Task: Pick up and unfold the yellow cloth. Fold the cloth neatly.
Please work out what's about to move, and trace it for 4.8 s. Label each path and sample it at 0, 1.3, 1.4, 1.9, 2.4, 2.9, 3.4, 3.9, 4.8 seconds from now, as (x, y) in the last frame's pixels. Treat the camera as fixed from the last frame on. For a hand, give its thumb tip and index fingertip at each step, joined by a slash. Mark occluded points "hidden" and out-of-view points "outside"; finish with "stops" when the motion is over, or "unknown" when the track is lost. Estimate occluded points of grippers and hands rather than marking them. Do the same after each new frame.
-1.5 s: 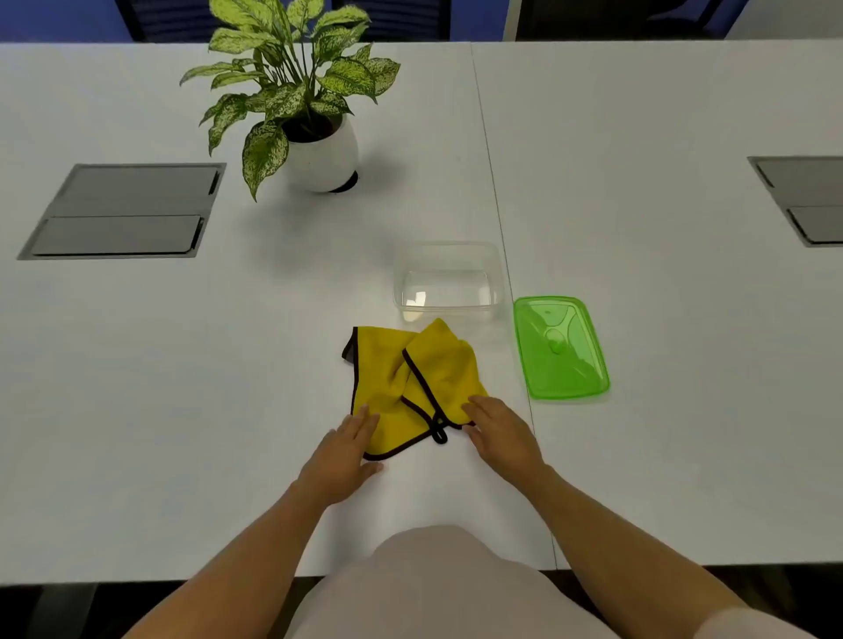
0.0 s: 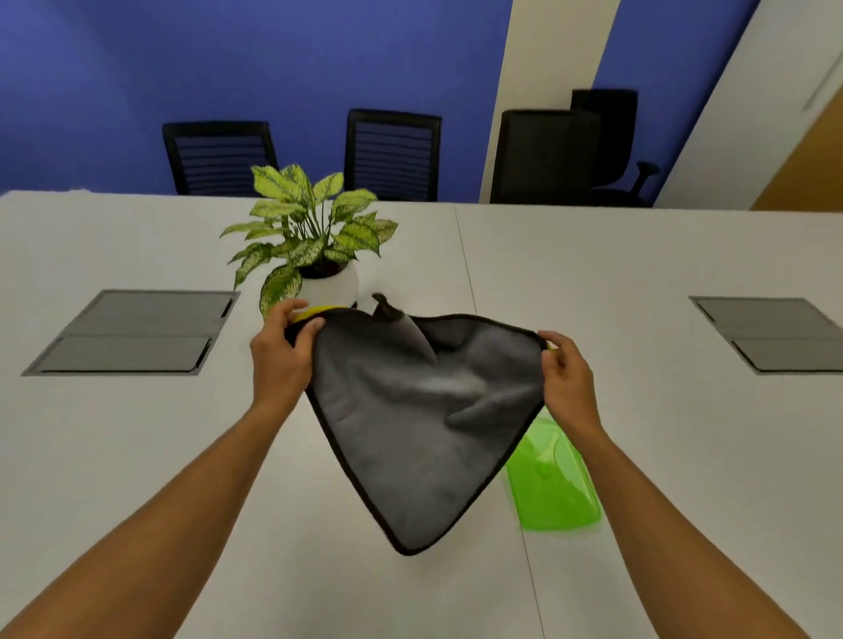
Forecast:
yellow and grey cloth with black trim: (421, 402) (402, 301) (407, 320) (430, 284) (417, 336) (427, 327) (424, 325) (450, 325) (439, 335)
left hand: (318, 317)/(308, 303) (376, 116)/(367, 98) (359, 155)/(356, 137) (277, 140)/(282, 144) (277, 174)/(271, 185) (419, 179)/(452, 173) (448, 193)/(448, 182) (400, 267)/(390, 262) (404, 204)/(400, 165)
right hand: (548, 353)/(537, 335) (489, 305)/(502, 318) (513, 306)/(525, 318) (606, 232)/(601, 230) (586, 195)/(578, 222) (458, 163)/(449, 190) (443, 187)/(430, 182) (491, 218)/(475, 197) (521, 237)/(524, 214)

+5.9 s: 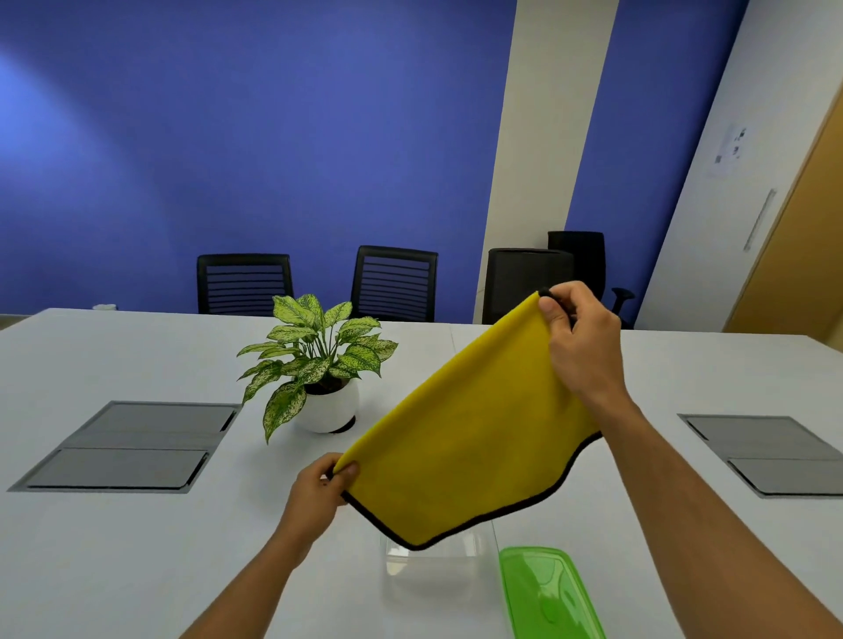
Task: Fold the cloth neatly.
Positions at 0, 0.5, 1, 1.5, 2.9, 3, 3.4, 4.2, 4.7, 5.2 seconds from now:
yellow and grey cloth with black trim: (472, 435) (462, 444) (469, 429) (442, 418) (437, 442) (430, 448) (423, 458) (433, 455) (421, 469) (428, 486)
left hand: (354, 466)/(362, 471) (311, 451)/(332, 449) (326, 434)/(329, 423) (278, 352)/(279, 355) (424, 360)/(428, 346) (425, 360)/(426, 348) (419, 417)/(418, 384) (395, 431)/(393, 406) (380, 450)/(374, 418) (360, 463)/(371, 461)
right hand: (545, 297)/(542, 297) (572, 319)/(571, 317) (602, 323)/(600, 322) (645, 337)/(615, 345) (431, 355)/(429, 344) (418, 379)/(426, 347) (443, 399)/(439, 357) (490, 402)/(494, 394) (470, 456)/(474, 426) (492, 467)/(488, 463)

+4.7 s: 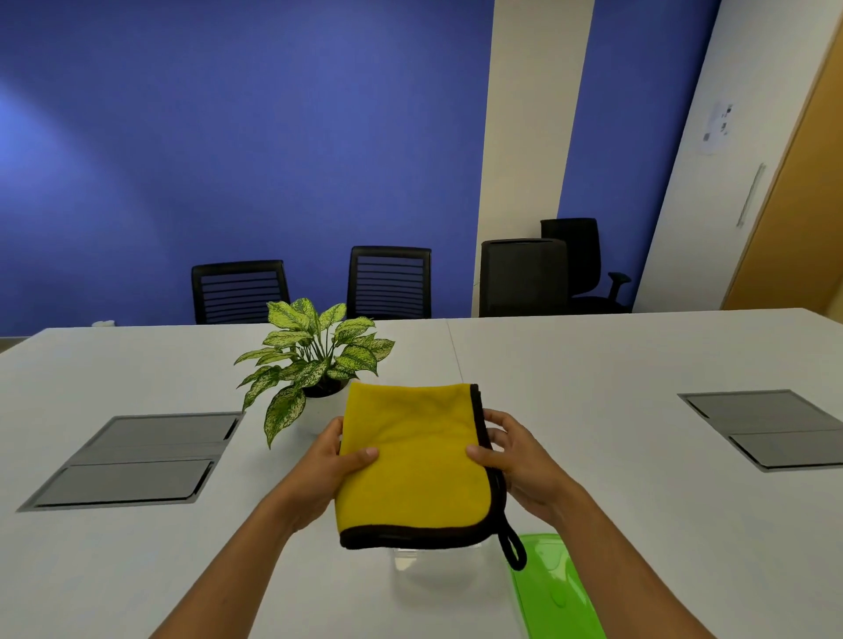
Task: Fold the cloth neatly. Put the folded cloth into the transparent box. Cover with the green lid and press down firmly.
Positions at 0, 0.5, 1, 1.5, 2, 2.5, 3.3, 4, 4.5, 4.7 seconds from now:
yellow and grey cloth with black trim: (418, 464) (425, 481) (432, 487) (433, 484) (437, 504) (437, 520) (429, 519) stops
green plastic lid: (556, 590) (556, 590) (556, 590) (556, 590) (556, 590) (556, 590) (558, 603) (549, 584) (460, 483) (443, 511)
left hand: (376, 448)/(370, 417) (358, 463)/(368, 459) (364, 456)/(379, 470) (396, 490)/(391, 473) (403, 513)/(405, 494) (402, 529)/(410, 512) (389, 527)/(386, 508) stops
right hand: (466, 448)/(470, 419) (489, 457)/(484, 454) (499, 468)/(482, 466) (485, 491)/(469, 472) (480, 513)/(464, 499) (469, 516)/(464, 518) (548, 577)/(586, 559) (546, 575)/(578, 569) (487, 515)/(472, 478) (456, 544)/(441, 500)

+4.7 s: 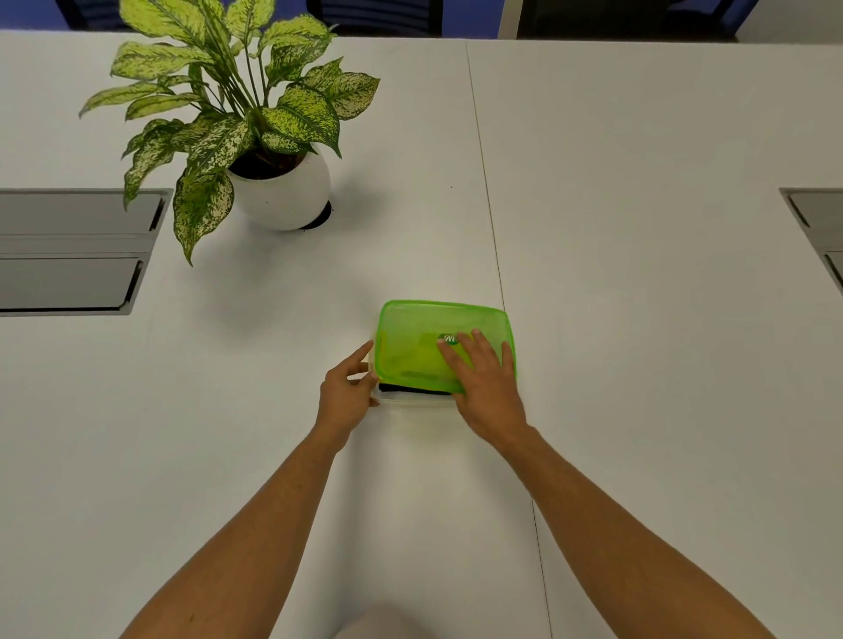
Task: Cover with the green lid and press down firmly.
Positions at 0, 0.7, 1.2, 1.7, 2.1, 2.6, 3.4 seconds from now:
left hand: (378, 368)/(372, 340) (386, 366)/(362, 335) (382, 361)/(370, 353) (380, 369)/(370, 360) (377, 307)/(376, 324) (382, 308)/(371, 321) (371, 312)/(373, 316)
right hand: (458, 393)/(443, 342) (428, 406)/(435, 351) (419, 405)/(433, 350) (419, 407)/(429, 352) (417, 409)/(428, 350) (430, 416)/(428, 349) (456, 346)/(479, 312)

